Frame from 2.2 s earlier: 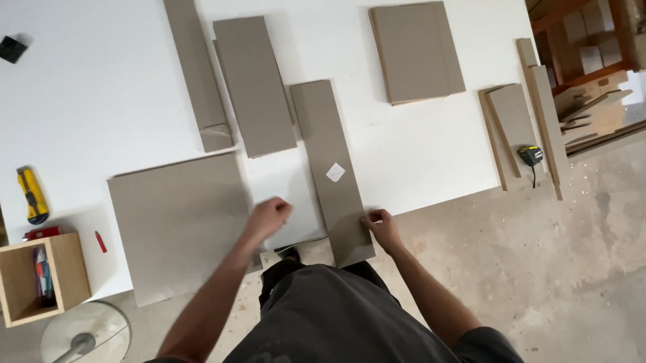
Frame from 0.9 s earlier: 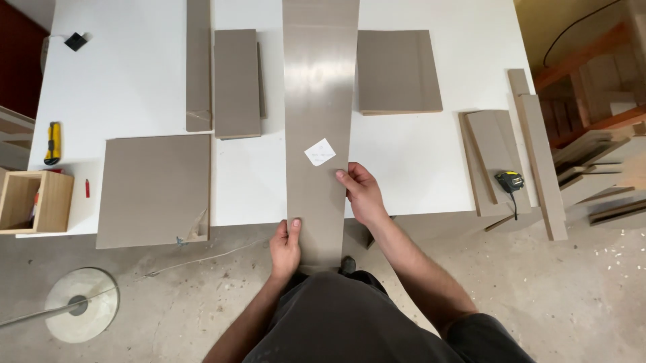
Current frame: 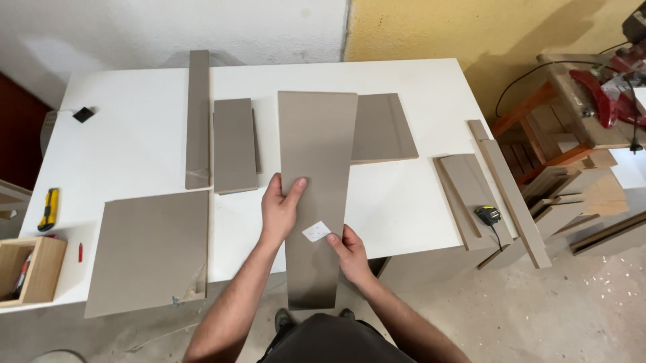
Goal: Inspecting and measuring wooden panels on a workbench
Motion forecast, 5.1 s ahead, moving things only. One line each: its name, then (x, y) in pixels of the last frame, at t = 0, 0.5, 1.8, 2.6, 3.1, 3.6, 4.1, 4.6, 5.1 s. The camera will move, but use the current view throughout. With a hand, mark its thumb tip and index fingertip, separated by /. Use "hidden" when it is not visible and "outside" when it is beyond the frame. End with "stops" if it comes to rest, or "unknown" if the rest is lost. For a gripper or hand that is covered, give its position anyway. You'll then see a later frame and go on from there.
long grey panel with white sticker: (316, 224) (317, 232) (319, 231) (321, 221) (321, 221) (319, 222) (317, 223) (322, 241) (339, 292)
left hand: (304, 180)/(297, 180) (299, 222)/(287, 226) (306, 251)/(286, 250) (312, 253)/(291, 260) (314, 252)/(292, 262) (311, 253)/(289, 266) (309, 255)/(287, 263) (315, 252)/(307, 243) (348, 305)/(335, 269)
right hand: (332, 230)/(331, 228) (366, 152)/(373, 138) (359, 172)/(361, 168) (369, 166)/(365, 168) (369, 166)/(365, 169) (367, 172)/(362, 171) (363, 173)/(357, 174) (305, 195)/(316, 165) (295, 253)/(289, 222)

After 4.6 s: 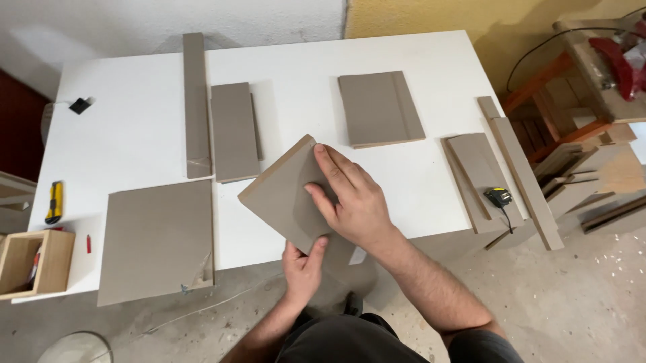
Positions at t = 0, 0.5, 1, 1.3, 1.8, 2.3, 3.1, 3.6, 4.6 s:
long grey panel with white sticker: (328, 230) (356, 286) (359, 300) (363, 295) (364, 204) (302, 137) (277, 98) stops
left hand: (321, 239)/(313, 230) (357, 292)/(343, 256) (354, 303)/(340, 269) (356, 297)/(344, 272) (337, 162)/(315, 160) (279, 137)/(262, 142) (232, 222)/(236, 225) (300, 211)/(297, 184) (425, 263)/(426, 272)
right hand: (309, 182)/(319, 150) (300, 242)/(293, 211) (300, 261)/(279, 230) (293, 256)/(286, 217) (394, 171)/(386, 180) (332, 182)/(339, 175) (286, 132)/(301, 132) (300, 167)/(279, 180) (482, 199)/(494, 192)

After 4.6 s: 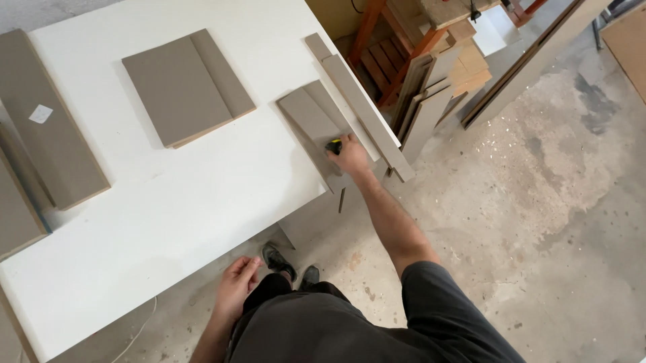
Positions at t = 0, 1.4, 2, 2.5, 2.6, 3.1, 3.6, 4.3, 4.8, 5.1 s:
black and yellow tape measure: (335, 146) hidden hidden hidden hidden hidden (288, 183) stops
short grey panel: (313, 123) (330, 137) (308, 140) (302, 168) (301, 169) (304, 162) (311, 158) (282, 181) (271, 194) (304, 176)
left hand: (258, 260)/(264, 268) (335, 145)/(325, 141) (309, 136)/(306, 138) (298, 182)/(294, 184) (301, 184)/(296, 189) (312, 190)/(302, 196) (319, 189)/(303, 189) (314, 204)/(293, 207) (317, 208)/(304, 214) (296, 188)/(290, 182)
right hand: (326, 155)/(337, 142) (362, 136)/(325, 152) (343, 136)/(323, 137) (312, 103)/(313, 79) (314, 105)/(315, 85) (330, 95)/(327, 87) (335, 96)/(332, 100) (291, 163)/(294, 115) (271, 176)/(274, 125) (296, 104)/(289, 98)

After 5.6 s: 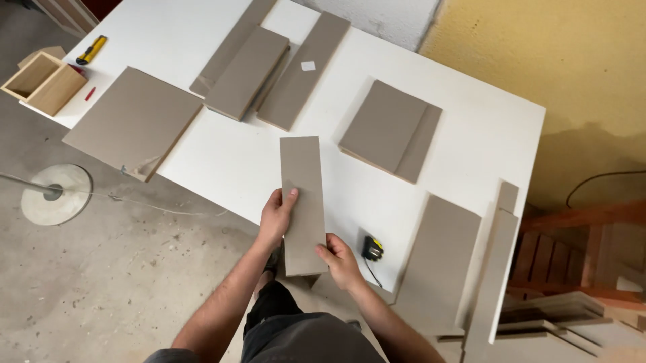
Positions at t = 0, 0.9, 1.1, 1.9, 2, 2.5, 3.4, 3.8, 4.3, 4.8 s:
short grey panel: (304, 206) (246, 63) (245, 98) (251, 75) stops
narrow grey strip: (491, 287) (491, 287) (491, 287) (512, 286) (509, 285) (383, 277) (356, 314) (359, 312) (363, 304) (339, 280)
left hand: (297, 189)/(294, 192) (254, 89)/(234, 64) (254, 92)/(240, 100) (364, 283)/(362, 273) (383, 282)/(379, 268) (361, 239)/(376, 214) (355, 286)/(366, 279) (358, 290)/(361, 283) (360, 282)/(361, 275) (351, 272)/(356, 262)
right hand: (318, 247)/(315, 240) (307, 221)/(311, 222) (340, 243)/(339, 246) (482, 305)/(505, 301) (476, 306)/(501, 299) (393, 278)/(403, 263) (366, 269)/(362, 262) (380, 260)/(379, 261) (394, 256)/(386, 264) (337, 273)/(345, 249)

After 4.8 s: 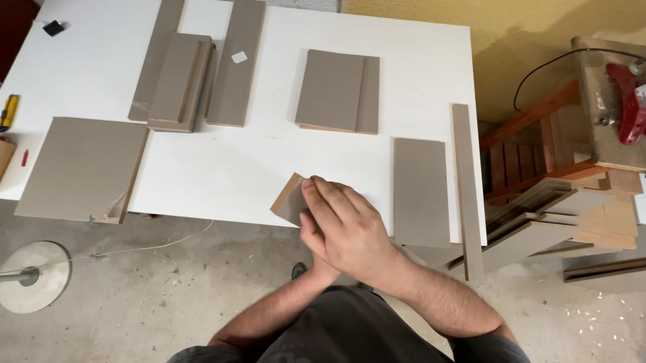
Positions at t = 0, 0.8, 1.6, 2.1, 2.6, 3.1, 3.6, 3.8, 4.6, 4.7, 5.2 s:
narrow grey strip: (303, 210) (360, 227) (265, 172) (150, 78) hidden hidden hidden (155, 70) stops
long thin grey strip: (466, 189) (466, 189) (466, 189) (466, 189) (466, 189) (466, 189) (473, 168) (456, 179) (305, 141) (295, 142) (285, 160)
left hand: (336, 224)/(337, 215) (350, 218)/(356, 205) (274, 154)/(239, 157) (182, 105)/(154, 86) unknown
right hand: (304, 210)/(304, 187) (299, 209)/(298, 180) (295, 218)/(299, 221) (247, 190)/(250, 192) (291, 214)/(293, 221) (416, 199)/(417, 202) (466, 201)/(479, 202) (465, 203)/(448, 199) (355, 239)/(357, 202) (348, 240)/(357, 201) (346, 245)/(359, 214)

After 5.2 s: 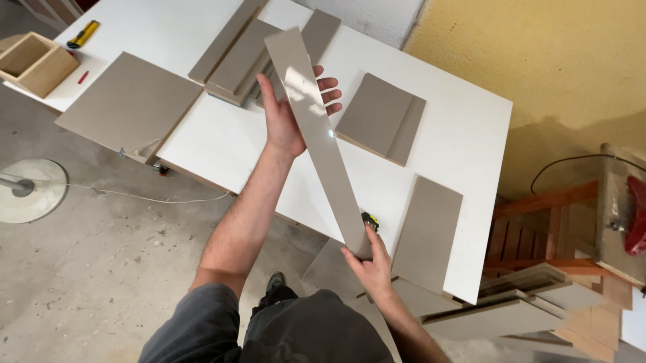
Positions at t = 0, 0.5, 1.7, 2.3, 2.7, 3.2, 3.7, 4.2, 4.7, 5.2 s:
long thin grey strip: (321, 151) (335, 216) (335, 186) (302, 93) outside outside hidden hidden hidden (304, 55)
wide grey rectangular panel: (429, 234) (429, 234) (429, 234) (429, 234) (429, 234) (429, 234) (429, 234) (429, 232) (433, 234) (424, 215)
left hand: (262, 79)/(323, 75) (292, 189)/(343, 180) (220, 132)/(265, 113) (309, 154)/(288, 145) (216, 36)/(202, 20) (234, 39)/(220, 31) (267, 59)/(263, 54) (408, 244)/(398, 236) (416, 244)/(403, 228) (385, 215)/(387, 220)
right hand: (345, 250)/(366, 225) (347, 196)/(357, 175) (380, 251)/(379, 234) (299, 179)/(297, 169) (298, 179)/(300, 183) (292, 173)/(294, 175) (345, 183)/(351, 184) (438, 257)/(453, 262) (448, 256)/(456, 255) (454, 253)/(453, 245)

